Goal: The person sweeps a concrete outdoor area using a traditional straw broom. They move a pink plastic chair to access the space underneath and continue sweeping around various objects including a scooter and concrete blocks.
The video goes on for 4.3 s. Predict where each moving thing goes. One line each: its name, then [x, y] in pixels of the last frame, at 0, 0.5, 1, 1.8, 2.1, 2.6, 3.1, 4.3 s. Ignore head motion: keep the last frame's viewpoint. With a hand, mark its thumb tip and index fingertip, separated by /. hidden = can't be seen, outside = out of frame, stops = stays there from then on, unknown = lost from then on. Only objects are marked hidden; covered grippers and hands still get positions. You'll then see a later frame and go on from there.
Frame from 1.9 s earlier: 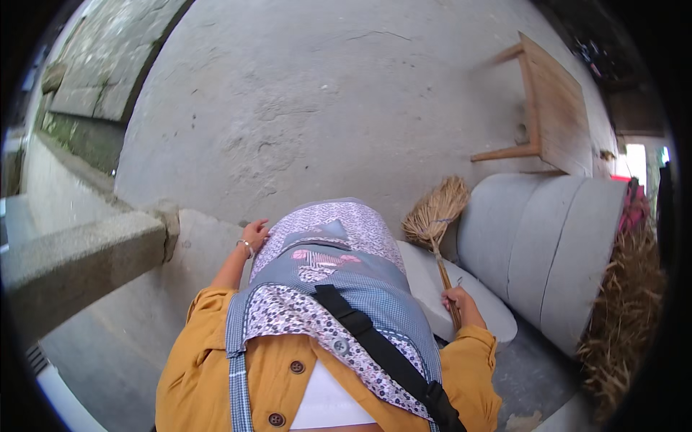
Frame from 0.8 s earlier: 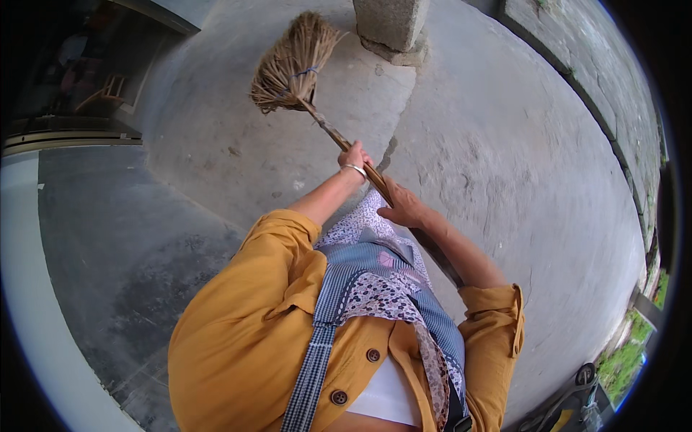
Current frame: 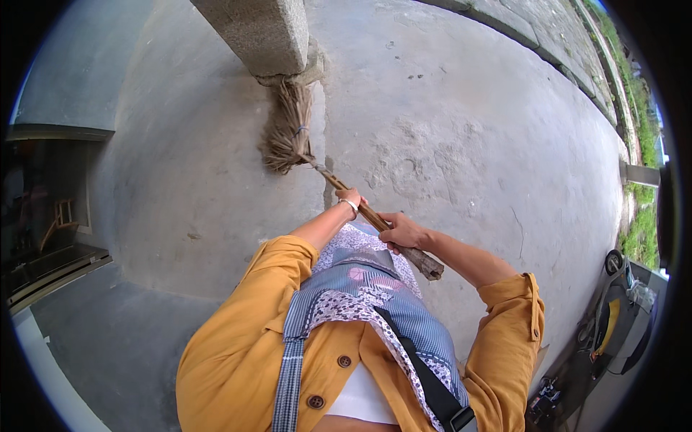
straw broom: [314, 164] [370, 161] [413, 191] [473, 315] [472, 306] [489, 299] [534, 309] [586, 340]
left hand: [355, 191]/[357, 195] [389, 181]/[388, 189] [408, 198]/[402, 197] [493, 217]/[485, 223] [437, 129]/[434, 130] [546, 172]/[543, 171] [559, 207]/[557, 207] [590, 302]/[588, 303]
right hand: [384, 238]/[374, 226] [400, 213]/[394, 216] [419, 243]/[411, 242] [470, 298]/[471, 300] [477, 286]/[474, 288] [498, 280]/[496, 277] [547, 292]/[546, 293] [583, 340]/[583, 342]

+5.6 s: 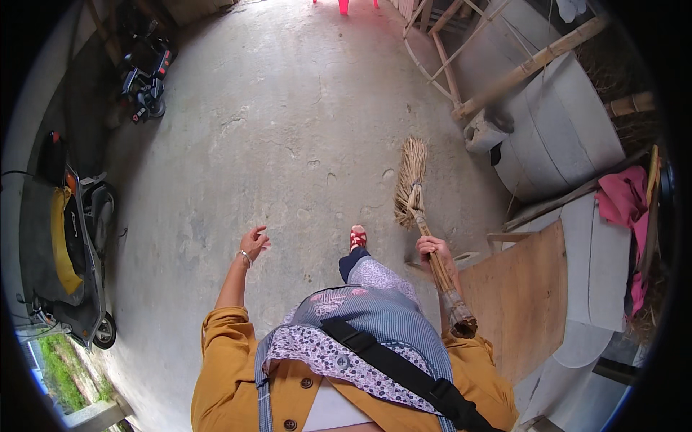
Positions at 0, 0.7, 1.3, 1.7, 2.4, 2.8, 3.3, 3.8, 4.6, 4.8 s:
straw broom: [418, 217] [425, 115] [385, 71] [350, 3] outside outside outside outside outside outside
left hand: [265, 236]/[266, 227] [269, 176]/[271, 175] [294, 60]/[295, 61] [311, 27]/[312, 30] outside outside outside outside outside outside
right hand: [425, 235]/[431, 239] [427, 119]/[429, 122] [365, 69]/[366, 69] [359, 7]/[360, 6] [315, 10]/[316, 9] [316, 2]/[316, 2] [304, 6]/[305, 5] [307, 11]/[306, 10] [289, 9]/[288, 8] outside

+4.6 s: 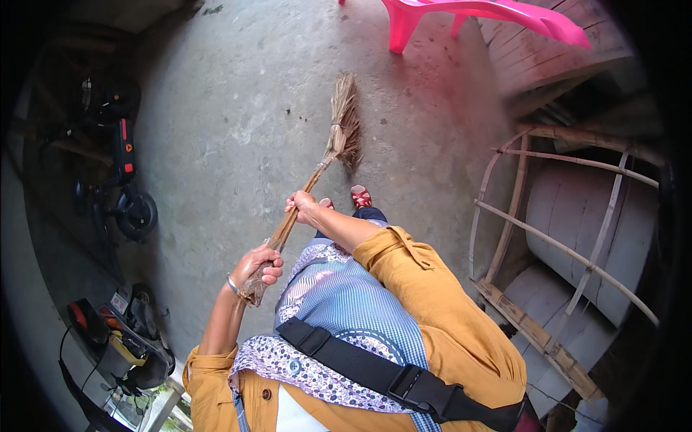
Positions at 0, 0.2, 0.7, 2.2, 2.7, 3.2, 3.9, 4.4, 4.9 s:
straw broom: [325, 162] [291, 143] [318, 143] [283, 153] [279, 188] [272, 211] [301, 232] [313, 239] [321, 244]
pink plastic chair: [449, 13] [449, 13] [449, 13] [451, 118] [395, 348] [355, 370] [347, 378] [368, 359] [394, 381]
left hand: [280, 253]/[278, 249] [286, 253]/[280, 247] [263, 234]/[263, 232] [185, 181]/[205, 189] [182, 179]/[203, 186] [218, 184]/[224, 187] [271, 209]/[270, 206] [266, 220]/[264, 223] [280, 227]/[277, 230]
right hand: [294, 196]/[293, 195] [273, 180]/[275, 182] [293, 164]/[290, 174] [497, 162]/[503, 165] [433, 363]/[439, 358] outside/[348, 431] [307, 362]/[306, 356] [321, 344]/[317, 337] [359, 377]/[348, 380]

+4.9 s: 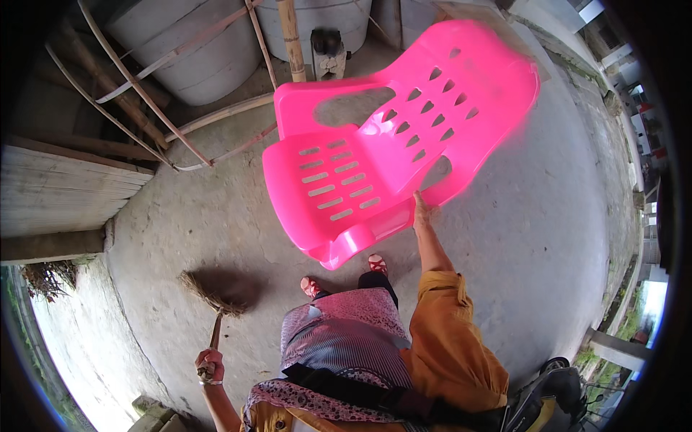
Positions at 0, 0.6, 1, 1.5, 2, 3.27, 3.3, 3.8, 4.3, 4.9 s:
straw broom: [220, 314] [239, 308] [244, 302] [245, 301] [230, 302] [225, 294] [227, 293] [213, 321] [212, 358] [190, 365]
pink plastic chair: [378, 151] [396, 137] [411, 138] [459, 152] [453, 146] [392, 140] stops
left hand: [205, 349]/[207, 351] [225, 338]/[226, 340] [232, 329]/[234, 331] [237, 333]/[237, 335] [236, 325]/[235, 330] [250, 323]/[254, 326] [253, 321]/[257, 324] [243, 338]/[246, 340] [235, 390]/[238, 389] [165, 350]/[163, 347]
right hand: [415, 191]/[437, 198] [447, 130]/[454, 129] [466, 119]/[474, 108] [413, 180]/[418, 180] [407, 187]/[428, 171] [333, 190]/[327, 185] [326, 197]/[319, 193] [238, 281]/[254, 281] [248, 355]/[250, 352] [200, 350]/[203, 346]

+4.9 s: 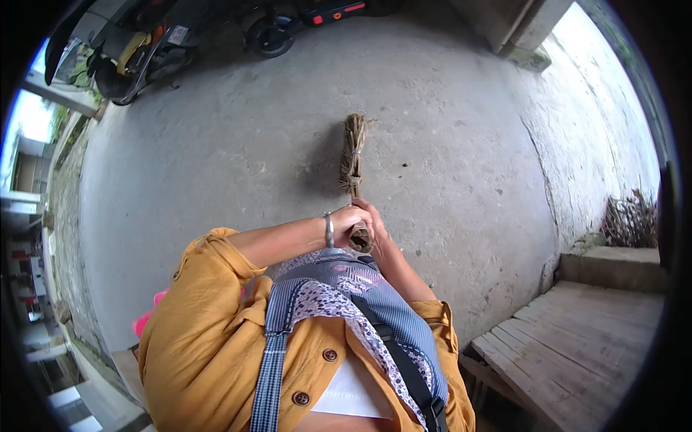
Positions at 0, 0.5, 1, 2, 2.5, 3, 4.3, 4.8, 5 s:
straw broom: [354, 190] [363, 192] [402, 172] [503, 153] [557, 135] [540, 134] [454, 64] [461, 33] [472, 37]
left hand: [371, 221]/[369, 229] [423, 222]/[419, 221] [487, 206]/[490, 209] [543, 175]/[546, 179] [561, 168]/[561, 170] [566, 154]/[567, 159] [492, 63]/[494, 64] [492, 40]/[493, 42] [499, 33]/[500, 33]
right hand: [349, 205]/[348, 209] [396, 213]/[387, 205] [433, 189]/[435, 191] [489, 171]/[495, 174] [531, 155]/[532, 155] [522, 152]/[525, 153] [446, 91]/[449, 90] [449, 56]/[451, 57] [458, 54]/[461, 55]

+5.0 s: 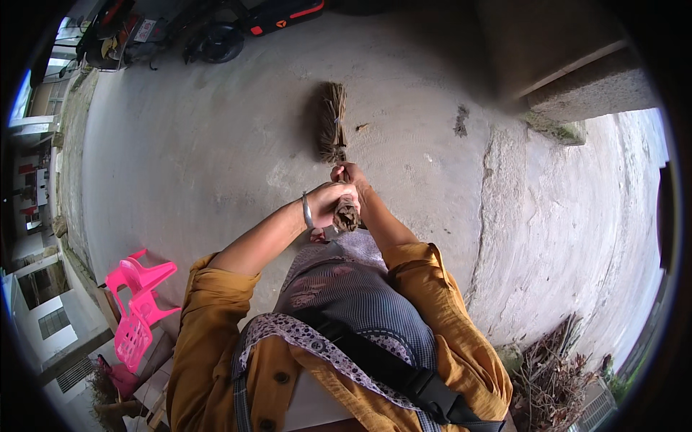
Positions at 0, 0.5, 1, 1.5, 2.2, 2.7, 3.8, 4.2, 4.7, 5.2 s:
straw broom: [339, 159] [406, 128] [321, 38] [392, 51] [447, 94] [455, 85] [466, 92] [473, 94] [475, 84] [476, 107]
left hand: [356, 193]/[353, 198] [330, 180]/[339, 183] [320, 51]/[316, 53] [356, 54]/[352, 56] [433, 110]/[432, 111] [410, 89]/[412, 89] [421, 84]/[425, 87] [438, 108]/[433, 106] [421, 88]/[419, 91] [408, 78]/[408, 86]
right hand: [337, 161]/[340, 165] [364, 149]/[365, 149] [317, 55]/[319, 58] [374, 73]/[373, 74] [427, 103]/[425, 106] [414, 86]/[410, 87] [434, 92]/[429, 92] [443, 105]/[439, 105] [439, 89]/[435, 90] [437, 106]/[432, 107]

